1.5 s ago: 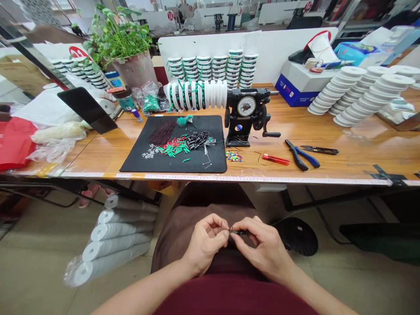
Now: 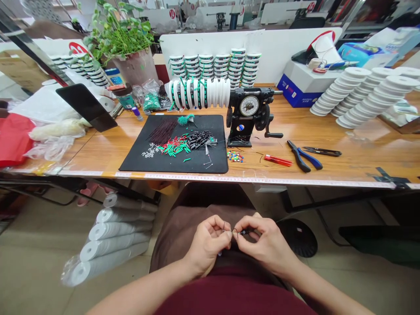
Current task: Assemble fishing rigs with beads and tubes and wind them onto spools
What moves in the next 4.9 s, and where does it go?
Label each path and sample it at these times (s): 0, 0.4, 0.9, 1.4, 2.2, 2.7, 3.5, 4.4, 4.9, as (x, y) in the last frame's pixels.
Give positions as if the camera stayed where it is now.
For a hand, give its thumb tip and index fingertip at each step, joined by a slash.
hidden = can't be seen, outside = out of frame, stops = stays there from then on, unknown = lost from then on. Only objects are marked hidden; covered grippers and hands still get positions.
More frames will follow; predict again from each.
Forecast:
green and black beaded fishing rig: (244, 232) (242, 234) (244, 237) (243, 236) (242, 235) (242, 233) (246, 231) (241, 230) (238, 223)
clear-handled threading needle: (220, 253) hidden hidden hidden hidden (223, 248) hidden (235, 244) (235, 241)
black thread snips: (323, 151) (323, 151) (323, 151) (323, 151) (323, 151) (323, 151) (323, 151) (323, 151) (316, 144)
left hand: (237, 234)/(224, 233) (231, 241)/(220, 236) (232, 245)/(221, 240) (231, 246)/(219, 239) (232, 243)/(220, 237) (231, 238)/(218, 236) (237, 234)/(224, 234) (236, 227)/(222, 230) (231, 225)/(219, 228)
right hand: (236, 234)/(234, 238) (234, 239)/(232, 243) (237, 242)/(234, 245) (233, 244)/(232, 245) (230, 243)/(230, 244) (231, 239)/(231, 240) (233, 239)/(238, 238) (318, 159)/(320, 152) (317, 150)/(323, 154)

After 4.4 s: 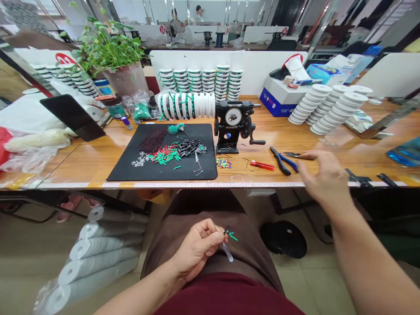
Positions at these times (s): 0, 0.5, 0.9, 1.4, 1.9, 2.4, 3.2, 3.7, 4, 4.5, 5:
green and black beaded fishing rig: (231, 235) (229, 229) (225, 224) (225, 229) (223, 225) (220, 232) (221, 237) (224, 236) (223, 235) (215, 220) (218, 228)
clear-handled threading needle: (226, 250) (226, 247) (224, 243) (223, 246) (219, 241) (216, 239) hidden hidden hidden (212, 243) (217, 247)
blue-handled pliers: (282, 160) (282, 160) (282, 160) (281, 158) (254, 221) (234, 237) (231, 247) (232, 246) (237, 236) (290, 168) (310, 170)
left hand: (226, 233)/(214, 237) (222, 231)/(211, 236) (219, 226)/(209, 234) (219, 230)/(209, 234) (218, 227)/(208, 233) (219, 230)/(211, 236) (214, 243)/(213, 248) (219, 245)/(226, 251) (212, 241)/(222, 245) (206, 223)/(207, 226) (214, 226)/(213, 227)
right hand: (297, 165)/(299, 159) (298, 156)/(303, 160) (292, 160)/(296, 162) (277, 165)/(285, 166) (259, 225)/(254, 233) (237, 247)/(234, 254) (236, 254)/(239, 275) (239, 252)/(239, 273) (239, 243)/(240, 258) (286, 171)/(294, 177) (220, 228)/(220, 233)

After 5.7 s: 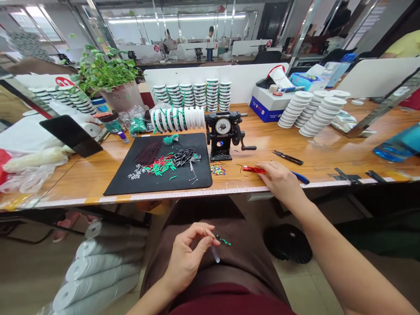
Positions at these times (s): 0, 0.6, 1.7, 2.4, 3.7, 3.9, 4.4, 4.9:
green and black beaded fishing rig: (222, 240) (217, 254) (223, 259) stops
clear-handled threading needle: (215, 253) (214, 250) (220, 253) (223, 253) (220, 260) stops
black thread snips: (289, 157) hidden (231, 243) (233, 233) (276, 149) stops
red lighter: (253, 169) (253, 169) (253, 169) (253, 169) (233, 222) (228, 231) (226, 234) (226, 235)
left hand: (213, 235)/(213, 242) (206, 231)/(207, 231) (216, 238)/(216, 240) (216, 236)/(215, 239) (214, 237)/(214, 236) (216, 237)/(216, 237) stops
right hand: (259, 171)/(256, 167) (270, 160)/(266, 157) (234, 239)/(239, 259) (235, 226)/(240, 246) (233, 224)/(229, 230) (231, 226)/(226, 240) (226, 226)/(225, 244) (225, 226)/(226, 244)

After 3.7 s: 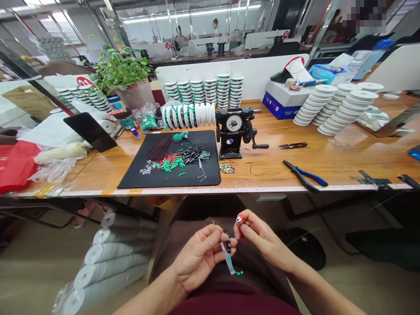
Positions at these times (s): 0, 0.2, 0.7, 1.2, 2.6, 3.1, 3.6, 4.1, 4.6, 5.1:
green and black beaded fishing rig: (230, 255) (232, 256) (232, 257) (232, 255) (221, 227) (224, 223) (221, 222) (218, 226) (215, 232) (222, 231)
clear-handled threading needle: (227, 257) (230, 257) (229, 259) (229, 258) (224, 246) (209, 243) (176, 207) (149, 179) stops
red lighter: (241, 220) (236, 229) (234, 232) (234, 233) (269, 163) stops
left hand: (221, 234)/(221, 233) (223, 234)/(223, 234) (224, 234)/(225, 237) (223, 233)/(224, 236) (216, 225)/(215, 232) (219, 229)/(214, 227) (155, 186)/(160, 185) (219, 232)/(216, 215) (225, 234)/(223, 233) (217, 235)/(221, 234)
right hand: (241, 223)/(237, 228) (239, 225)/(233, 238) (234, 224)/(232, 241) (232, 224)/(233, 242) (223, 236)/(221, 232) (232, 224)/(225, 219) (233, 225)/(227, 220) (230, 227)/(229, 227) (230, 232)/(223, 235) (229, 234)/(227, 235)

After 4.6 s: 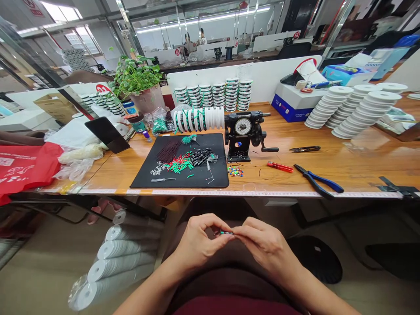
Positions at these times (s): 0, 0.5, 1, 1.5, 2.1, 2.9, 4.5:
green and black beaded fishing rig: (224, 233) (231, 232) (233, 232) (237, 233) (238, 227) (231, 231) (319, 151)
left hand: (234, 236)/(232, 234) (226, 236)/(230, 236) (227, 235)/(230, 233) (232, 234)/(233, 237) (228, 229)/(230, 230) (229, 235)/(236, 233) (242, 202)/(245, 205)
right hand: (240, 234)/(232, 236) (238, 236)/(237, 237) (241, 236)/(238, 237) (242, 238)/(238, 236) (246, 233)/(241, 231) (246, 236)/(243, 241) (357, 209)/(356, 206)

